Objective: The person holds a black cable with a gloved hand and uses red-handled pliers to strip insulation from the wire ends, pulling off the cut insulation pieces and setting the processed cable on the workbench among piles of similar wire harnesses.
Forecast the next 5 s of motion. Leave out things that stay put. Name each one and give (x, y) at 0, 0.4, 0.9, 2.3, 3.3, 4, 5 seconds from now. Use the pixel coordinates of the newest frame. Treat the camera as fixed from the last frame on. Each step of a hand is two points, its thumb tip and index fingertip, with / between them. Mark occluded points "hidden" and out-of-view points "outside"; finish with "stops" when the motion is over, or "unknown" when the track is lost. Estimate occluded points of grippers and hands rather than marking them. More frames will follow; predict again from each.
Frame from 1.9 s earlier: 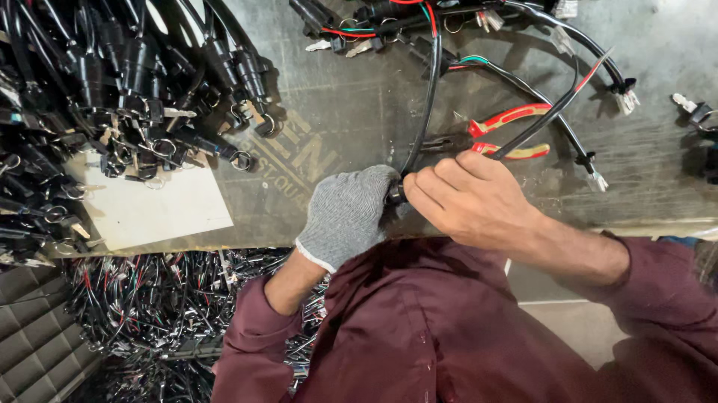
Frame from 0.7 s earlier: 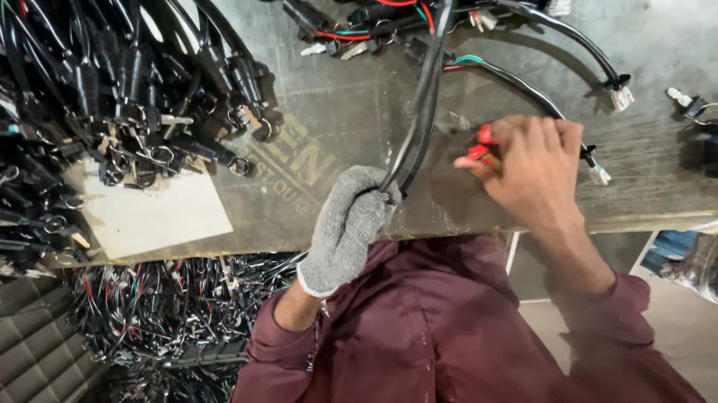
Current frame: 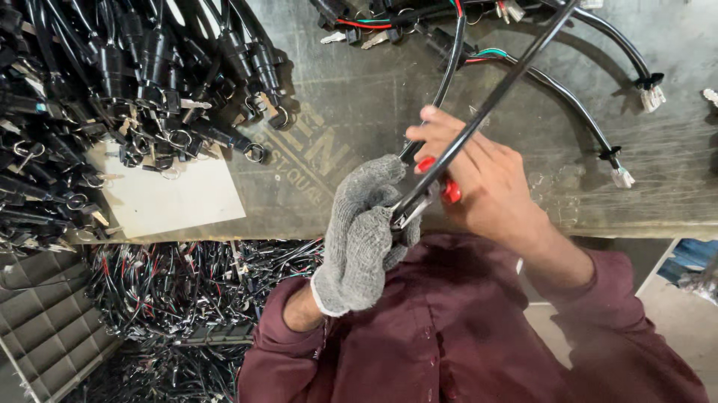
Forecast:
red and yellow pliers: (435, 182) (435, 182) (438, 202) (440, 198) (488, 137) stops
black ignition switch cable: (479, 116) (472, 125) (458, 124) (456, 115) hidden hidden (532, 22)
black ignition switch cable: (447, 81) (442, 93) (441, 97) (445, 96) (391, 60) (454, 77) (456, 73)
left hand: (388, 232)/(385, 186) (396, 257)/(392, 181) (413, 221)/(374, 176) (422, 219)/(391, 163) (375, 141)/(375, 103) (456, 155)/(459, 115) (457, 150)/(460, 111)
right hand: (433, 173)/(433, 159) (404, 181)/(428, 162) (423, 200)/(437, 175) (421, 186)/(439, 170) unknown

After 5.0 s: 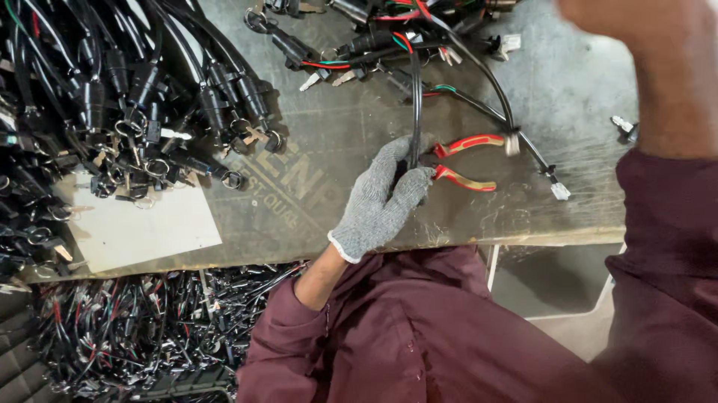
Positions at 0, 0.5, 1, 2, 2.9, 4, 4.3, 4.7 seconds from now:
bunch of black switch cables: hidden hidden hidden (426, 105) (244, 172) (179, 241) (196, 232) (200, 229)
bundle of black cables with keys: hidden hidden hidden (545, 31) (607, 52) (415, 81) (374, 87) (473, 116)
left hand: (422, 173)/(423, 139) (420, 175)/(417, 143) (421, 174)/(419, 144) (445, 161)/(453, 131) (297, 214)/(314, 186) (237, 275)/(252, 245) (240, 280)/(254, 251) (250, 265)/(264, 238)

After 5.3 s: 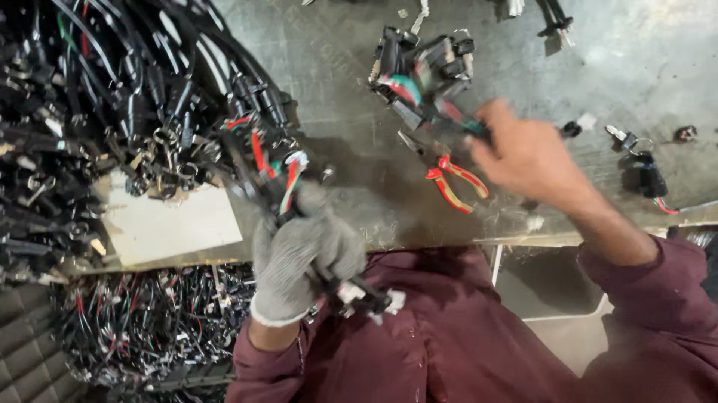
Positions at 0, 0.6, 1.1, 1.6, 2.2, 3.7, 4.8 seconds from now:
bunch of black switch cables: (273, 207) (408, 132) (465, 111) (418, 32) (403, 91) (400, 110) (400, 110)
bundle of black cables with keys: (460, 121) (420, 109) (477, 86) (431, 14) (398, 52) (416, 78) (416, 78)
large pile of black keyed switches: (118, 112) (118, 112) (44, 128) (24, 148) (132, 141) stops
black ignition switch cable: hidden hidden hidden hidden hidden (443, 205) (489, 227)
left hand: (311, 234)/(320, 208) (460, 211)/(455, 185) (310, 96)/(286, 50) (172, 138)/(170, 129) (318, 145)/(302, 108) (397, 229)/(399, 205) (414, 244)/(409, 232)
right hand: (467, 140)/(484, 117) (422, 166)/(431, 113) (509, 140)/(491, 88) (468, 62)/(446, 6) (422, 65)/(422, 57) (425, 260)/(413, 252) (633, 154)/(576, 175)

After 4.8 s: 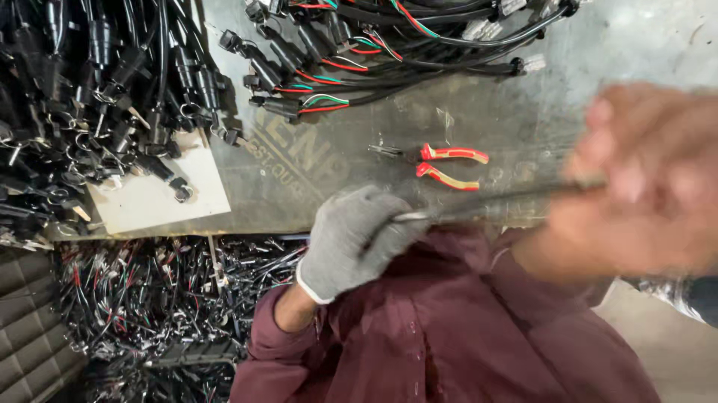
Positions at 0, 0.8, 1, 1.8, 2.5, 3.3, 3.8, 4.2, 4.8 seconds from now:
red and yellow pliers: (432, 162) (432, 162) (432, 162) (432, 162) (432, 162) (423, 178) (419, 191) (429, 200) (415, 200)
black ignition switch cable: (494, 201) (283, 198) (283, 181) (304, 154) (362, 90) (478, 110) (434, 105) (452, 118) (473, 192)
left hand: (412, 222)/(407, 209) (389, 201)/(378, 184) (401, 202)/(385, 172) (404, 210)/(409, 170) (391, 180)/(395, 148) (406, 223)/(388, 150) (409, 212)/(377, 150) (387, 218)/(376, 171) (410, 247)/(413, 178)
right hand: (665, 110)/(595, 139) (416, 194)/(407, 169) (425, 198)/(411, 171) (408, 196)/(391, 181) (408, 195)/(420, 151) (407, 176)/(416, 168) (412, 199)/(410, 168) (420, 207)/(432, 188) (389, 204)/(407, 190)

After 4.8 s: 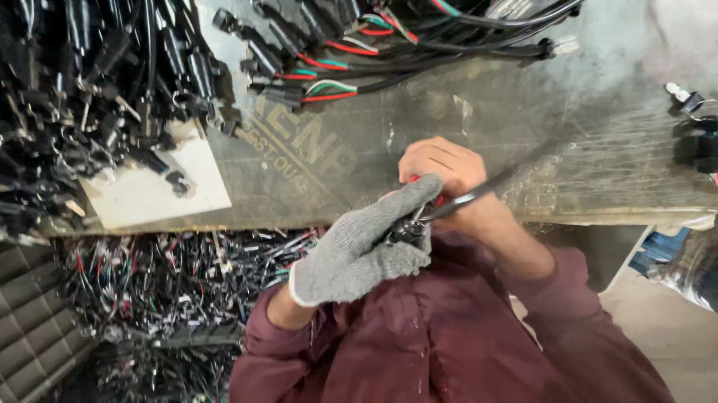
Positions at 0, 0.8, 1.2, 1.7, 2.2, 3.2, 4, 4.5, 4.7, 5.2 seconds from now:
red and yellow pliers: (426, 196) (460, 121) stops
black ignition switch cable: (488, 187) (428, 114) (391, 70) stops
black ignition switch cable: hidden hidden (477, 74) (315, 319) (290, 177) (275, 120) (353, 113) (397, 87) (388, 90) (331, 157)
left hand: (420, 245)/(424, 172) (301, 125)/(249, 66) (432, 177)/(428, 163) (383, 177)/(399, 146) (353, 207)/(366, 195) (355, 161)/(341, 128) (392, 184)/(357, 133) (395, 187)/(374, 157) (403, 215)/(408, 169) (405, 232)/(406, 218)
right hand: (397, 197)/(416, 182) outside (470, 90)/(499, 97) (343, 323)/(339, 305) (393, 217)/(423, 177) (389, 186)/(390, 155) (404, 189)/(399, 163) (409, 180)/(396, 171) (411, 193)/(392, 186) (407, 230)/(382, 204)

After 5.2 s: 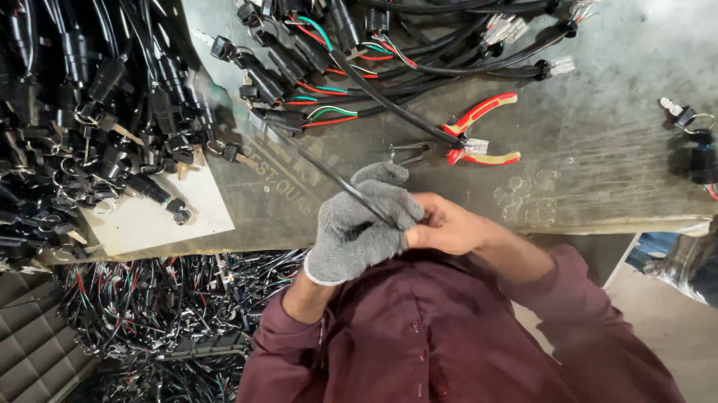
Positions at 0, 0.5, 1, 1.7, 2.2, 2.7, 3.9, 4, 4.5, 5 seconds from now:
red and yellow pliers: (459, 142) (459, 142) (643, 138) (433, 188) (430, 205) (422, 210) (440, 166) stops
black ignition switch cable: (331, 174) (293, 98) (425, 93) (469, 137) (461, 121) (432, 117) hidden hidden (417, 63) (417, 63)
black ignition switch cable: hidden hidden hidden hidden hidden hidden hidden hidden (459, 112) (289, 291)
left hand: (407, 248)/(408, 234) (348, 189)/(345, 166) (410, 214)/(408, 166) (413, 245)/(385, 162) (393, 224)/(371, 184) (381, 218)/(373, 174) (313, 111)/(258, 59) (326, 94)/(275, 33) (410, 188)/(396, 156) (360, 198)/(364, 162)
right hand: (409, 242)/(382, 216) (428, 206)/(453, 134) (649, 163)/(618, 138) (399, 191)/(427, 172) (408, 204)/(430, 183) (400, 216)/(420, 191) (412, 8)/outside (402, 16)/outside (473, 127)/(493, 109) (347, 312)/(332, 291)

